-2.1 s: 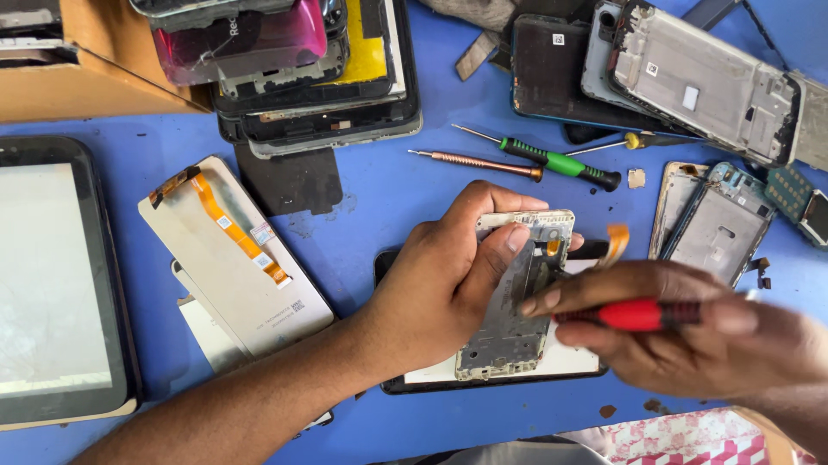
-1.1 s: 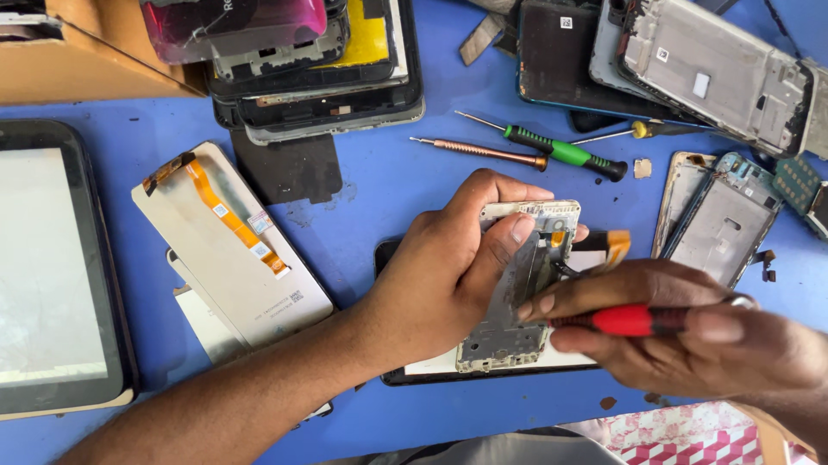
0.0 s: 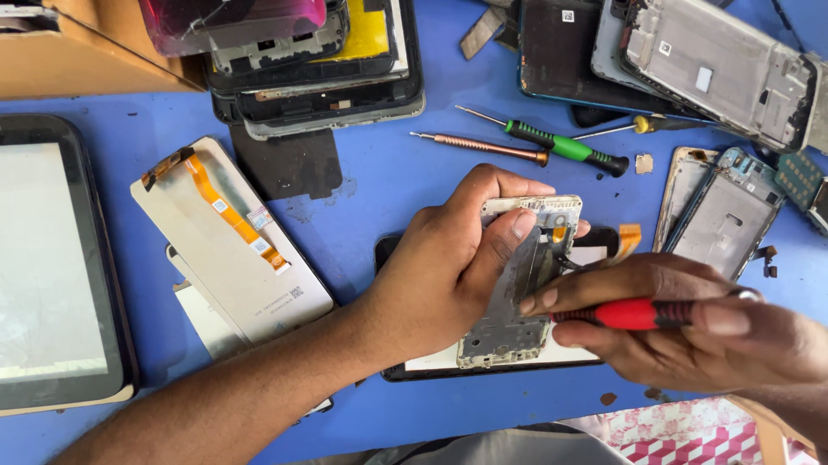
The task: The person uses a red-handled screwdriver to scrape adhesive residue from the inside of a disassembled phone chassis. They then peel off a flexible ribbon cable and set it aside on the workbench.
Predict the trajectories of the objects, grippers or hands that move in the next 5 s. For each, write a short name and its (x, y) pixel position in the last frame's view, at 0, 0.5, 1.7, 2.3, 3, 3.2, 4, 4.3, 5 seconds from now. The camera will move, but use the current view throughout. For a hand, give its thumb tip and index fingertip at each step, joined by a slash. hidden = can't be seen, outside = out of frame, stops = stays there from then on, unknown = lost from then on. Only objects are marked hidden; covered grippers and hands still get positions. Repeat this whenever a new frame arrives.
red-handled screwdriver: (631, 314) (626, 325) (637, 305) (637, 313) (622, 322) (625, 320) (623, 325) (617, 329) (628, 327)
black and orange ribbon cable: (611, 260) (608, 268) (611, 251) (611, 256) (596, 265) (597, 264) (594, 268) (588, 275) (601, 266)
right hand: (703, 287)/(561, 311) (704, 297)/(567, 305) (698, 271)/(565, 310) (720, 288)/(572, 311) (687, 312)/(566, 315) (689, 305)/(564, 313) (675, 307)/(566, 312) (691, 329)/(562, 319) (671, 331)/(553, 310)

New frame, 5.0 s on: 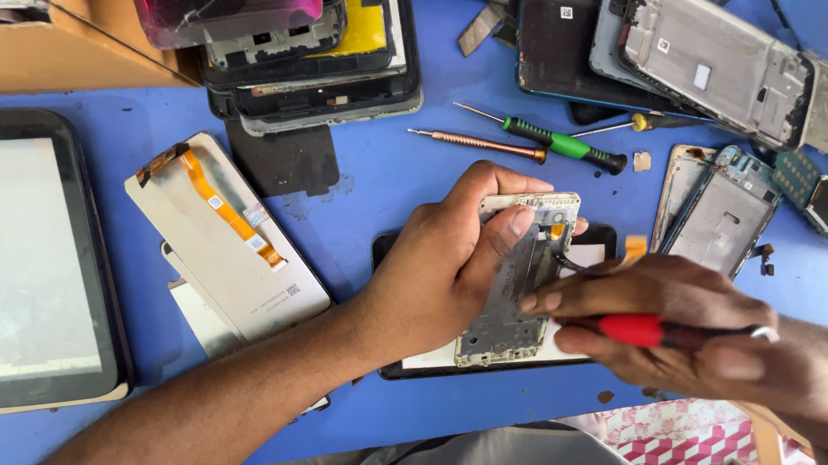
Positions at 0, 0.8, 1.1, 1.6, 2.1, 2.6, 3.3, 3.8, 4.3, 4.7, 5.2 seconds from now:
red-handled screwdriver: (634, 329) (623, 329) (633, 314) (624, 315) (621, 322) (617, 325) (621, 330) (668, 361) outside (806, 192) (797, 258)
white-edged grey phone chassis: (517, 279) (517, 282) (518, 281) (516, 283) (517, 284) (515, 283) (514, 284) (519, 296) (519, 296) (515, 264) (518, 249)
black and orange ribbon cable: (605, 267) (596, 273) (610, 260) (610, 261) (605, 267) (596, 271) (583, 276) (594, 282) (567, 305) (570, 269) (575, 269)
left hand: (525, 214)/(532, 188) (526, 214)/(537, 191) (526, 214)/(540, 190) (523, 215)/(536, 191) (526, 216)/(534, 191) (524, 213)/(534, 190) (520, 217)/(531, 190) (526, 226)/(539, 198) (533, 224)/(540, 196) (520, 198)/(529, 179) (520, 185)/(537, 161)
right hand: (678, 334)/(556, 312) (692, 326)/(566, 316) (694, 295)/(567, 321) (688, 301)/(559, 314) (689, 310)/(558, 311) (698, 302)/(566, 314) (680, 344)/(600, 323) (610, 362)/(621, 329) (783, 229)/(743, 186) (791, 195)/(712, 206) (665, 300)/(671, 290)

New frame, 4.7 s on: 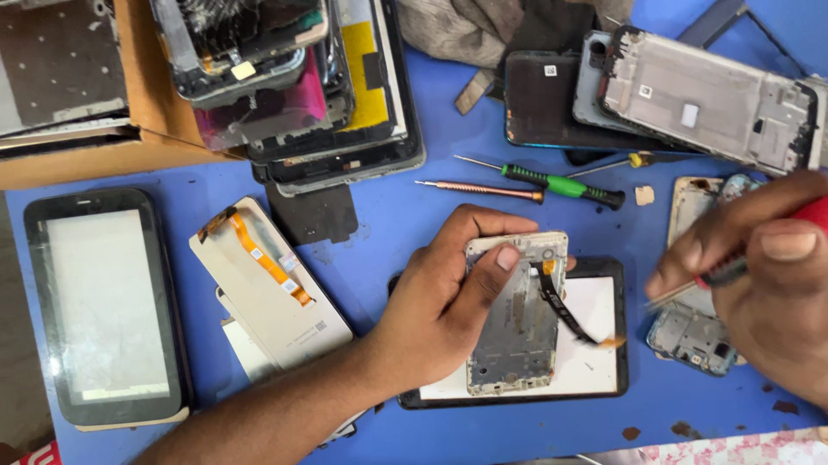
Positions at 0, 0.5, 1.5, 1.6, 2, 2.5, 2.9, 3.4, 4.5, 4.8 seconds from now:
red-handled screwdriver: (776, 240) (767, 306) outside outside (700, 251) (681, 250) (729, 269) (642, 305) (646, 301) (663, 302)
white-edged grey phone chassis: (515, 313) (514, 299) (523, 379) (524, 382) (521, 353) (518, 331) (509, 336) (507, 325) (510, 329) (522, 332)
black and orange ribbon cable: (567, 316) (577, 314) (587, 445) (569, 447) (554, 323) (544, 296) (556, 265) (556, 244) (548, 249) (578, 244)
left hand: (513, 251)/(523, 232) (512, 241)/(528, 217) (514, 314)/(545, 283) (516, 312)/(546, 278) (532, 313)/(547, 257) (555, 330)/(542, 256) (528, 295)/(527, 261) (492, 260)/(518, 249) (502, 257)/(524, 239) (510, 261)/(534, 246)
right hand: (757, 246)/(697, 252) (667, 343)/(669, 334) outside/(673, 414) outside/(617, 437) (798, 264)/(715, 194) (742, 295)/(688, 191) (760, 301)/(745, 170) (704, 344)/(634, 292) (675, 340)/(618, 285) (679, 341)/(654, 292)

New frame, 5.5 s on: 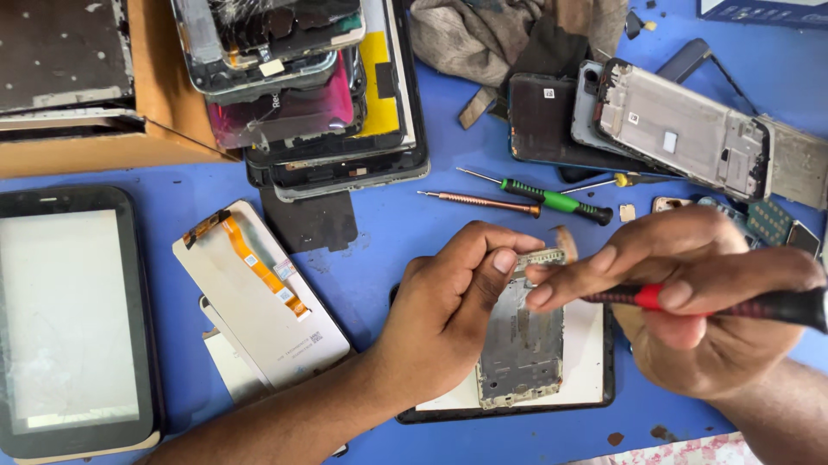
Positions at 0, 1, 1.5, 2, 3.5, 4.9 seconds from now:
red-handled screwdriver: (660, 298) (659, 286) (600, 253) (618, 288) (673, 326) (679, 306)
white-edged grey phone chassis: (521, 328) (515, 317) (497, 325) (484, 331) (522, 339) (523, 336)
black and orange ribbon cable: (568, 245) (558, 236) hidden hidden (591, 274) hidden
left hand: (508, 259)/(528, 249) (495, 248)/(516, 242) (437, 213)/(455, 193) (401, 187)/(421, 167) (512, 266)/(527, 256) (514, 267)/(530, 254)
right hand: (671, 336)/(664, 285) (674, 317)/(663, 272) (595, 273)/(590, 249) (598, 333)/(607, 271) (638, 348)/(600, 295) (641, 329)/(612, 291)

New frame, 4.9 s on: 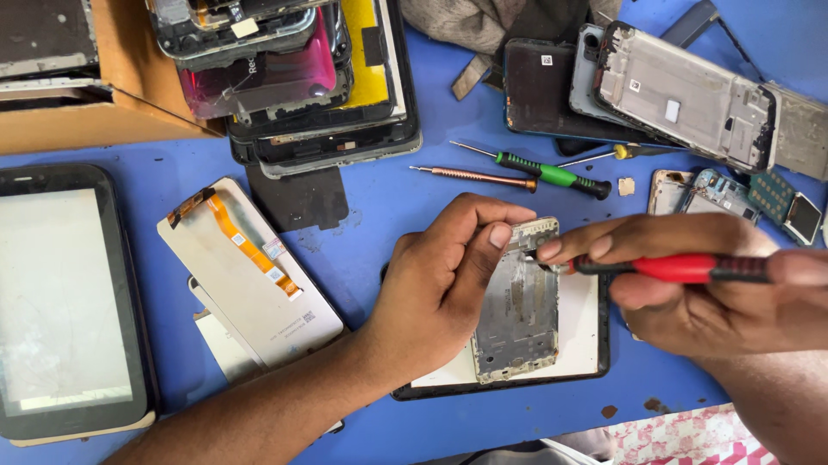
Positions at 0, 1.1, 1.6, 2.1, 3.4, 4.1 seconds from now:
red-handled screwdriver: (675, 269) (673, 276) (673, 275) (657, 333) (691, 278) (679, 252)
white-edged grey phone chassis: (515, 301) (515, 308) (514, 306) (516, 307) (517, 309) (509, 319)
black and orange ribbon cable: hidden hidden hidden (603, 237) (595, 231) (561, 266)
left hand: (507, 232)/(524, 219) (505, 235)/(523, 225) (505, 231)/(525, 221) (504, 232)/(523, 221) (507, 234)/(526, 220) (522, 266)/(529, 232)
right hand: (634, 292)/(607, 256) (640, 285)/(612, 245) (633, 301)/(615, 257) (639, 360)/(588, 298) (619, 292)/(602, 254) (631, 240)/(769, 225)

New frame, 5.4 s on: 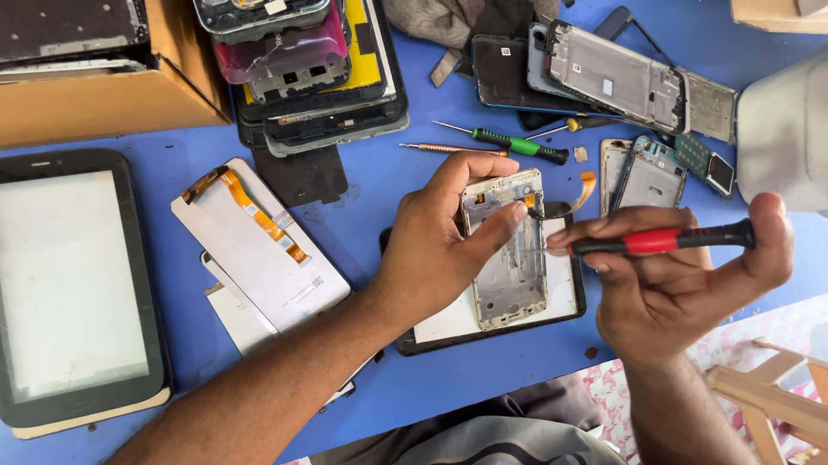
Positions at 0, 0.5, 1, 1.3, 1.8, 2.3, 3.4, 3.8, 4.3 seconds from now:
red-handled screwdriver: (651, 242) (615, 183) (617, 196) (636, 216) (631, 208) (618, 219) (624, 236) (600, 230) (617, 205)
white-edged grey phone chassis: (506, 249) (511, 253) (515, 233) (514, 231) (517, 234) stops
black and orange ribbon cable: (576, 203) (533, 173) (514, 168) (522, 188) (522, 191) (517, 188) (517, 170) stops
left hand: (520, 209)/(507, 166) (518, 203)/(513, 169) (525, 181)/(518, 168) (509, 175)/(501, 169) (501, 178)/(492, 173) (537, 213)/(528, 164) (522, 189)/(522, 190) stops
right hand: (594, 243)/(751, 216) (558, 212)/(705, 91) (560, 228)/(579, 179) (567, 234)/(579, 206) (566, 225)/(580, 193) (577, 235)/(608, 204) (601, 245)/(573, 231) (580, 234)/(576, 211) (574, 224)/(574, 194)

